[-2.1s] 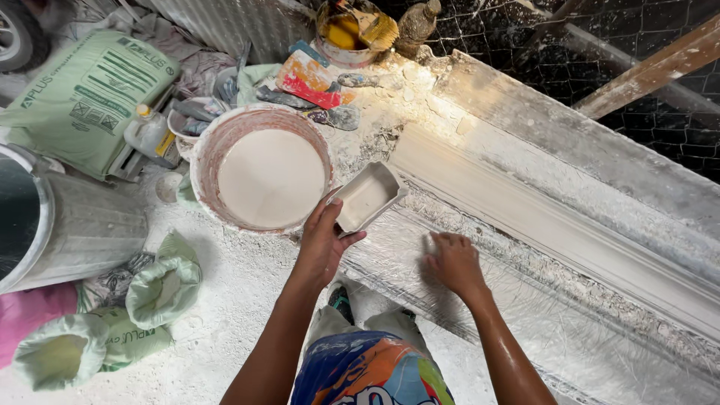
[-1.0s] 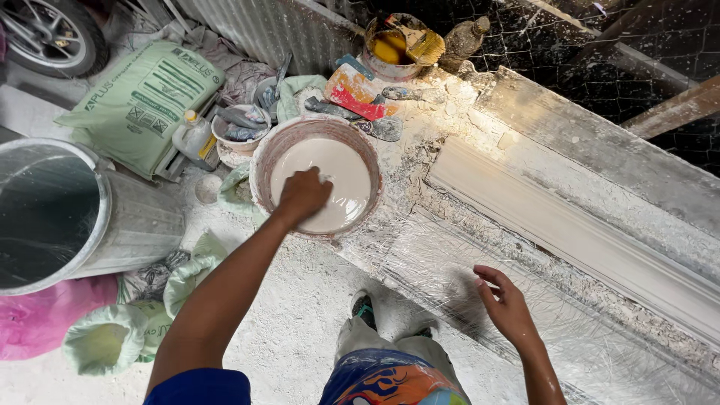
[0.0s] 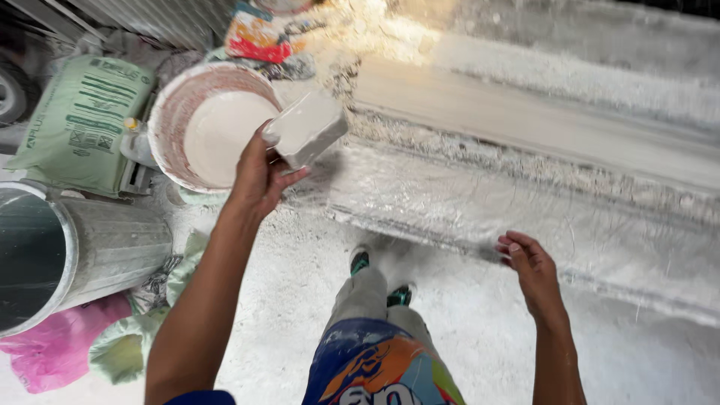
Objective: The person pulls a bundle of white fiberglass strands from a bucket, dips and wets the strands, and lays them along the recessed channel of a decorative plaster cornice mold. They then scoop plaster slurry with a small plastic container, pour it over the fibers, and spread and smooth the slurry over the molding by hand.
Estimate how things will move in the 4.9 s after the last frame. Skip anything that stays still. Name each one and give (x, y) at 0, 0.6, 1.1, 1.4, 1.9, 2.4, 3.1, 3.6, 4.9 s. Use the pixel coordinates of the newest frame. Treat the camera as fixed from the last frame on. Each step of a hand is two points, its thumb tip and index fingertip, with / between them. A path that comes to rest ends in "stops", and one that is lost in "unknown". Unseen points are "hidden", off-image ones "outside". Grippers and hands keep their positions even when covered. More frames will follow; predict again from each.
small rectangular plastic container: (307, 128) (361, 160) (378, 161) (444, 175) (627, 223) outside outside outside outside
left hand: (264, 127)/(284, 122) (337, 159)/(343, 145) (362, 158)/(365, 144) (430, 168)/(435, 152) (614, 215)/(618, 197) outside outside outside outside
right hand: (513, 247)/(506, 236) (529, 315)/(526, 301) (541, 333)/(540, 318) (602, 361)/(599, 345) outside outside outside outside outside

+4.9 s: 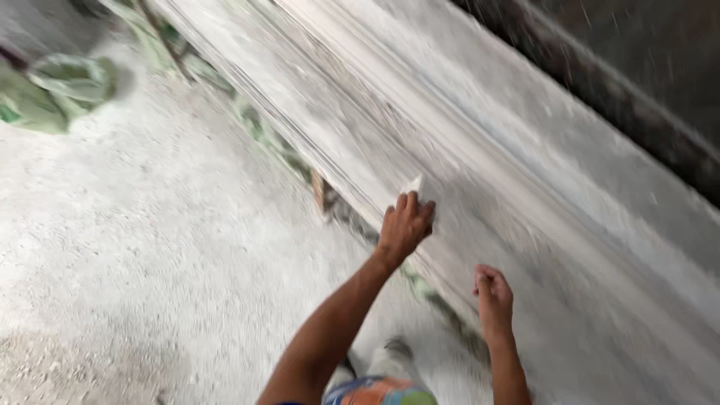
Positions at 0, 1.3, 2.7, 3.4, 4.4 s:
small rectangular plastic container: (415, 189) outside outside outside (270, 54)
left hand: (428, 228)/(431, 203) outside outside outside (261, 41)/(274, 37)
right hand: (481, 273)/(476, 267) (238, 10)/(236, 5) (248, 71)/(250, 69) (226, 104)/(232, 104) (291, 181)/(298, 181)

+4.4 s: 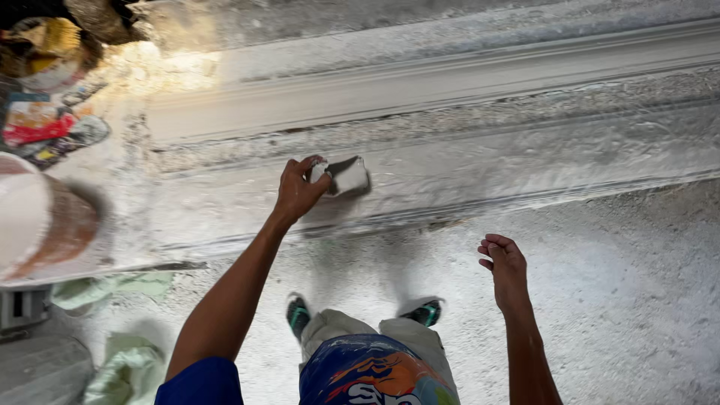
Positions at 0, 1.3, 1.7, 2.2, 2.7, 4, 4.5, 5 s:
small rectangular plastic container: (343, 177) outside outside outside outside (208, 212) (115, 166) (115, 177)
left hand: (328, 176)/(321, 160) outside outside outside outside (246, 213)/(214, 196) (122, 188)/(134, 185) (144, 181)/(158, 184)
right hand: (492, 248)/(487, 241) outside outside outside outside (313, 192)/(293, 174) (226, 223)/(210, 201) (201, 213)/(184, 190)

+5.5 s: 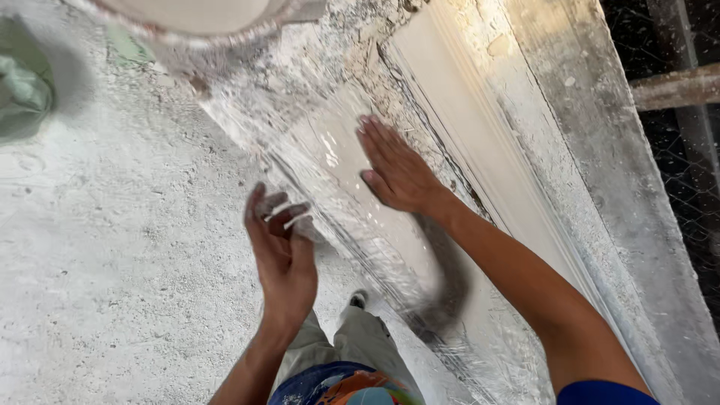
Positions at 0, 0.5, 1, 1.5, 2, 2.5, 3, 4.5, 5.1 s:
left hand: (302, 227)/(262, 188) (445, 382)/(414, 363) outside outside outside outside outside outside outside
right hand: (362, 172)/(361, 130) (469, 308)/(467, 277) (543, 397)/(543, 372) outside outside outside outside outside/(545, 403) (440, 328)/(456, 296)

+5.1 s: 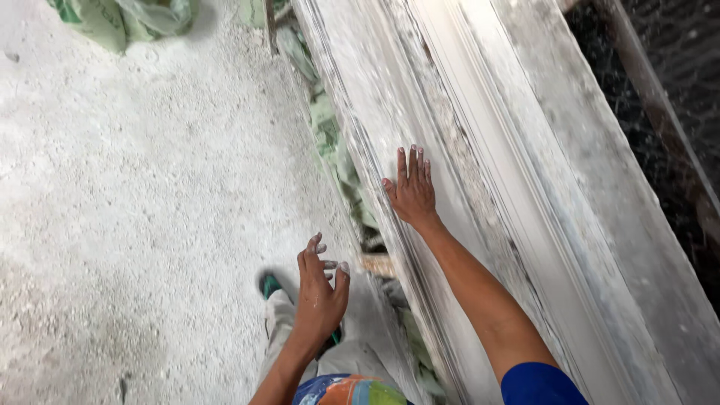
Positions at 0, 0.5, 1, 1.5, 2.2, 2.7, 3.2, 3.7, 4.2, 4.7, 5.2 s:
left hand: (343, 265)/(318, 235) (278, 104)/(264, 75) (258, 4)/outside outside (352, 3)/outside (332, 1)/(334, 3) (355, 17)/(371, 38) (393, 123)/(409, 146) (450, 246)/(460, 262) (493, 375)/(509, 391) outside
right hand: (382, 178)/(402, 144) (336, 51)/(356, 20) outside outside (322, 28)/(353, 37) outside/(344, 20) (340, 47)/(365, 73) (377, 130)/(401, 145) (425, 263)/(448, 280) (475, 386)/(496, 399) outside

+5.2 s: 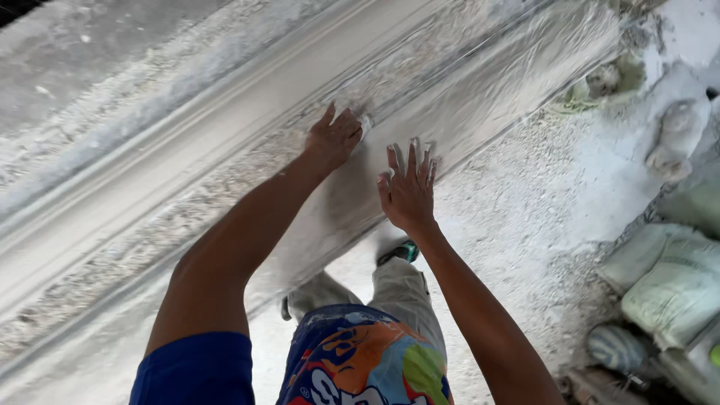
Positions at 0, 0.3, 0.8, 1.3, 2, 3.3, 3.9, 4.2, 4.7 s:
left hand: (350, 146)/(363, 130) (408, 108)/(420, 93) (481, 66)/(492, 50) (513, 38)/(531, 16) (543, 3)/outside (535, 27)/(529, 35) (570, 46)/(546, 35) (564, 69)/(559, 45) (552, 58)/(549, 61)
right hand: (381, 180)/(394, 148) (458, 134)/(468, 106) (585, 16)/(581, 19) outside outside (546, 27)/(531, 17) (545, 27)/(528, 27) (556, 48)/(543, 63) (568, 49)/(565, 47)

